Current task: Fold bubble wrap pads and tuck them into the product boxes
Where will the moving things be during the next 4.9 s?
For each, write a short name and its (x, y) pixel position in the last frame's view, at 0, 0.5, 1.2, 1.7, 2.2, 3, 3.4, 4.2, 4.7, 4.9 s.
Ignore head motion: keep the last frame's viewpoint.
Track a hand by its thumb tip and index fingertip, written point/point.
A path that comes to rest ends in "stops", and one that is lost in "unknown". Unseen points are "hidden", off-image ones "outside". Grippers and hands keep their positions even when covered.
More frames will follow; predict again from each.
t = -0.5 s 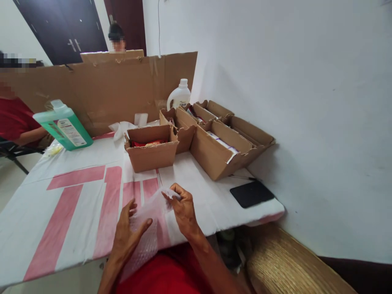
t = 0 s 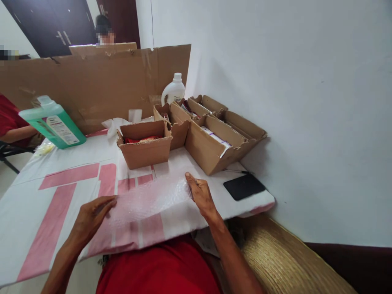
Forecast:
long clear bubble wrap sheet: (150, 200) (144, 185) (143, 192) (145, 204) (146, 204) (149, 210) (149, 219) (147, 205) (144, 208) (143, 206)
left hand: (116, 204)/(117, 199) (109, 188)/(111, 181) (109, 227)/(119, 222) (139, 215)/(142, 201) (148, 204)/(139, 188) (129, 248)/(129, 219) (103, 245)/(113, 232) (110, 211)/(100, 205) (146, 224)/(143, 204) (139, 224)/(132, 202)
right hand: (186, 173)/(193, 191) (179, 173)/(181, 184) (178, 169)/(184, 176) (158, 181)/(159, 174) (151, 194)/(156, 177) (187, 238)/(183, 202) (195, 221)/(188, 213) (192, 199)/(192, 198) (132, 229)/(140, 197) (160, 212)/(168, 188)

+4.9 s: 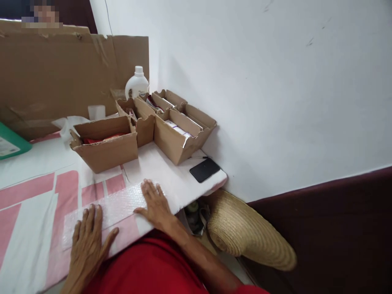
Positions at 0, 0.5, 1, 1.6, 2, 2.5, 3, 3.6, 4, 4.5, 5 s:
long clear bubble wrap sheet: (113, 211) (106, 208) (112, 212) (122, 203) (129, 195) (127, 198) (128, 198) (133, 201) (141, 196) (134, 204) (143, 192)
left hand: (110, 231)/(98, 210) (90, 249)/(89, 233) (76, 275)/(84, 252) (91, 231)/(90, 214) (128, 221)/(131, 205) (129, 229)/(131, 214) (120, 225)/(125, 207) (121, 218)/(128, 211) (134, 204)/(140, 191) (139, 210)/(143, 193) (134, 201)/(141, 191)
right hand: (132, 211)/(139, 186) (139, 187)/(141, 169) (99, 271)/(101, 245) (128, 207)/(134, 217) (136, 192)/(139, 201) (113, 230)/(111, 205) (135, 195)/(137, 174) (134, 224)/(134, 218) (146, 198)/(150, 203) (130, 213)/(132, 189) (140, 213)/(141, 186)

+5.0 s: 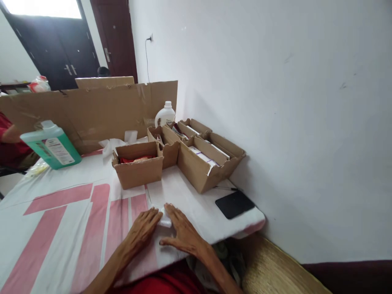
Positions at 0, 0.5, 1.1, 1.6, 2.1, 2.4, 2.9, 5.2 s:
long clear bubble wrap sheet: (164, 216) (160, 151) (141, 166) (136, 163) (139, 160) (135, 165) (136, 169) hidden
cardboard box with red snack bags: (138, 165) (138, 165) (138, 165) (138, 165) (140, 163) (137, 166) (145, 170) hidden
left hand: (154, 223)/(163, 214) (134, 180)/(127, 162) (130, 184)/(131, 172) (125, 174)/(104, 161) (128, 172)/(126, 172) (127, 178)/(126, 181) (125, 189)/(123, 185) unknown
right hand: (160, 239)/(163, 208) (162, 150)/(163, 146) (143, 162)/(147, 161) (127, 157)/(131, 163) (164, 163)/(157, 160) (168, 168)/(165, 163) (164, 170)/(167, 164) (193, 192)/(196, 194)

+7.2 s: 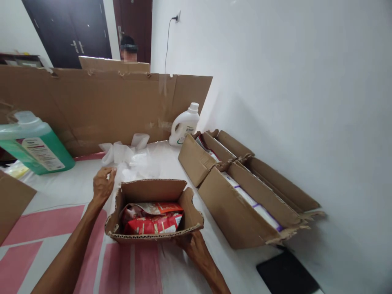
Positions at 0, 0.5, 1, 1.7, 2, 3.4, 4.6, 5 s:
cardboard box with red and orange packets: (154, 214) (153, 208) (151, 230) stops
short clear bubble wrap sheet: (127, 171) (40, 211) outside outside outside outside outside outside
left hand: (116, 168)/(114, 170) outside outside outside outside outside outside outside
right hand: (175, 235)/(175, 231) (171, 230)/(173, 213) outside outside outside outside outside outside/(147, 277)

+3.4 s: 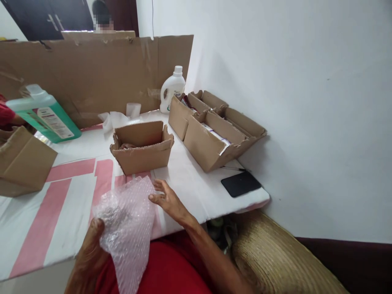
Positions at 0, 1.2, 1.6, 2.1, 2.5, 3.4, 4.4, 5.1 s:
short clear bubble wrap sheet: (127, 227) (143, 208) (141, 210) (139, 211) (145, 215) (145, 224) (144, 204) (143, 204)
left hand: (103, 214)/(112, 215) (146, 217)/(146, 199) (144, 215)/(134, 194) (136, 208)/(128, 190) (128, 209)/(122, 190) (112, 242)/(124, 224) (123, 216)/(115, 207) (139, 220)/(129, 197)
right hand: (149, 197)/(151, 186) (129, 228)/(132, 196) (139, 213)/(146, 187) (138, 203)/(148, 181) (156, 196)/(159, 177) (178, 233)/(166, 213) (169, 202)/(170, 202) (149, 217)/(156, 189)

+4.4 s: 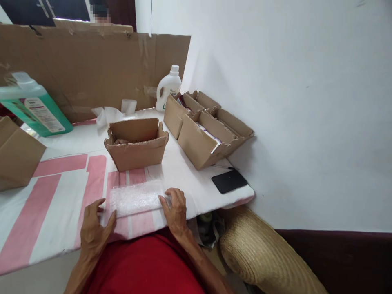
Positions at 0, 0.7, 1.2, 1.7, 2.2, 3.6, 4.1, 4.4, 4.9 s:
cardboard box with red and orange packets: (137, 145) (137, 145) (137, 145) (137, 145) (137, 145) (137, 145) (137, 145) (137, 145) (163, 148)
short clear bubble wrap sheet: (137, 198) (136, 198) (132, 203) (152, 195) (161, 193) (141, 119) (142, 136) (138, 135) (161, 141)
left hand: (115, 210)/(108, 201) (131, 214)/(122, 191) (119, 216)/(125, 211) (141, 204)/(148, 193) (157, 208)/(163, 192) (131, 125)/(135, 120) (144, 142)/(144, 139) (119, 123)/(115, 118) (126, 154)/(138, 148)
right hand: (161, 196)/(162, 196) (142, 211)/(150, 184) (137, 216)/(139, 190) (156, 204)/(158, 214) (166, 196)/(170, 185) (176, 181)/(169, 176) (173, 181)/(169, 177) (179, 167)/(173, 163) (193, 151)/(179, 144)

